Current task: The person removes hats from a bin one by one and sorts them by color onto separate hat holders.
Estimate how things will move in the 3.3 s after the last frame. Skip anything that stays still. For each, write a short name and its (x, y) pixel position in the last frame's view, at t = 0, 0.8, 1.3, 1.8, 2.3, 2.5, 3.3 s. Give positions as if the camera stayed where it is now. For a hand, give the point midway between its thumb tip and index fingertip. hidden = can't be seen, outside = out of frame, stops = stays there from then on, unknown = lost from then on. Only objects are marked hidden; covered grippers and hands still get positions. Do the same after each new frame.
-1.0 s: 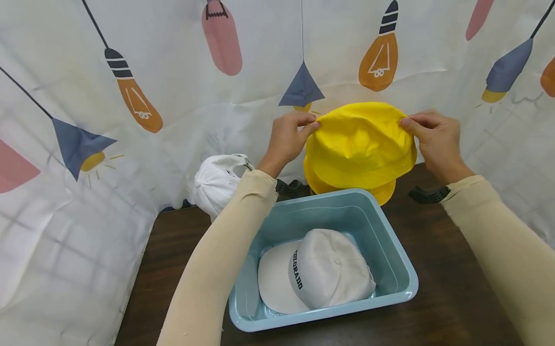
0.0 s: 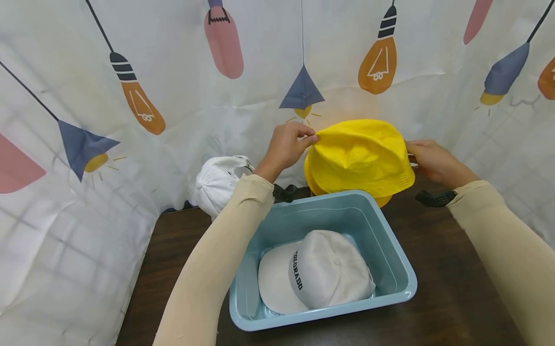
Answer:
yellow bucket hat: (361, 157) (360, 158) (358, 161) (358, 150) (359, 135) (358, 144) (359, 150)
left hand: (311, 137) (311, 135) (312, 137) (312, 124) (315, 110) (317, 116) (316, 131)
right hand: (387, 147) (384, 130) (373, 142) (376, 126) (383, 105) (380, 112) (388, 126)

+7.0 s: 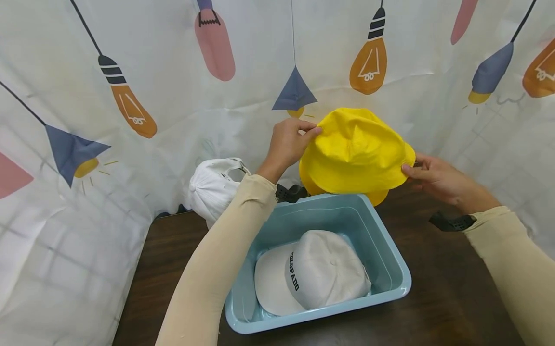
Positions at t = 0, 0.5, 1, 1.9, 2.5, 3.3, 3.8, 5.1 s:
yellow bucket hat: (356, 150) (352, 142) (354, 160) (351, 159) (351, 160) (349, 153) (349, 161) (347, 161)
left hand: (313, 128) (307, 118) (312, 145) (312, 143) (311, 153) (305, 132) (303, 145) (320, 157)
right hand: (393, 168) (384, 154) (381, 180) (379, 138) (369, 137) (374, 125) (369, 138) (369, 168)

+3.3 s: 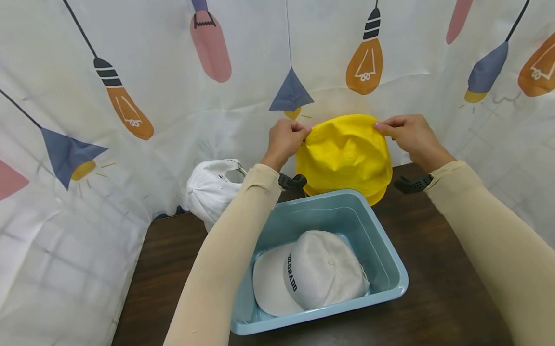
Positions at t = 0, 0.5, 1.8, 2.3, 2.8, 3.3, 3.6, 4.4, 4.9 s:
left hand: (301, 132) (300, 146) (317, 157) (308, 156) (255, 182) (218, 221) (212, 237) (224, 251) (223, 250)
right hand: (370, 125) (365, 138) (366, 168) (365, 167) (353, 162) (313, 194) (293, 221) (294, 257) (298, 260)

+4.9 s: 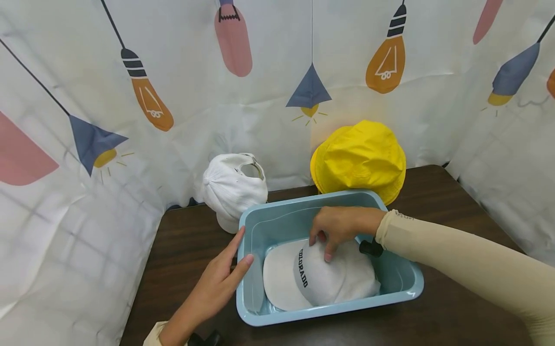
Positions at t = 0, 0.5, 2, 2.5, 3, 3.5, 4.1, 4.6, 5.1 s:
white Colorado baseball cap: (321, 273) (322, 273) (321, 267) (321, 258) (314, 231) (297, 191) (252, 170) (226, 175) (221, 181)
right hand: (311, 257) (314, 261) (308, 251) (309, 233) (308, 198) (288, 155) (233, 135) (205, 142) (197, 155)

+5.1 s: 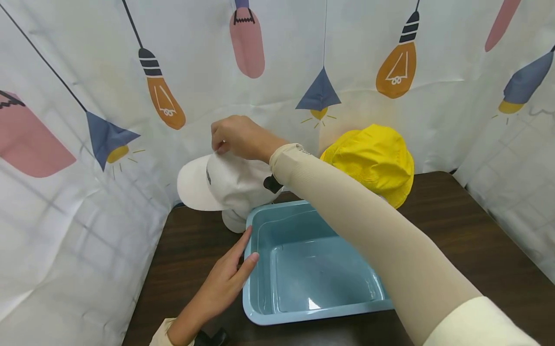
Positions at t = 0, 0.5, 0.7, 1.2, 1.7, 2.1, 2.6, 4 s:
white Colorado baseball cap: (232, 180) (226, 189) (226, 190) (237, 185) stops
left hand: (245, 242) (245, 242) (245, 242) (229, 228) (209, 175) (206, 171) (204, 171) (197, 182)
right hand: (209, 154) (210, 164) (206, 168) (224, 138) (247, 157) (251, 164) (248, 172) (231, 170)

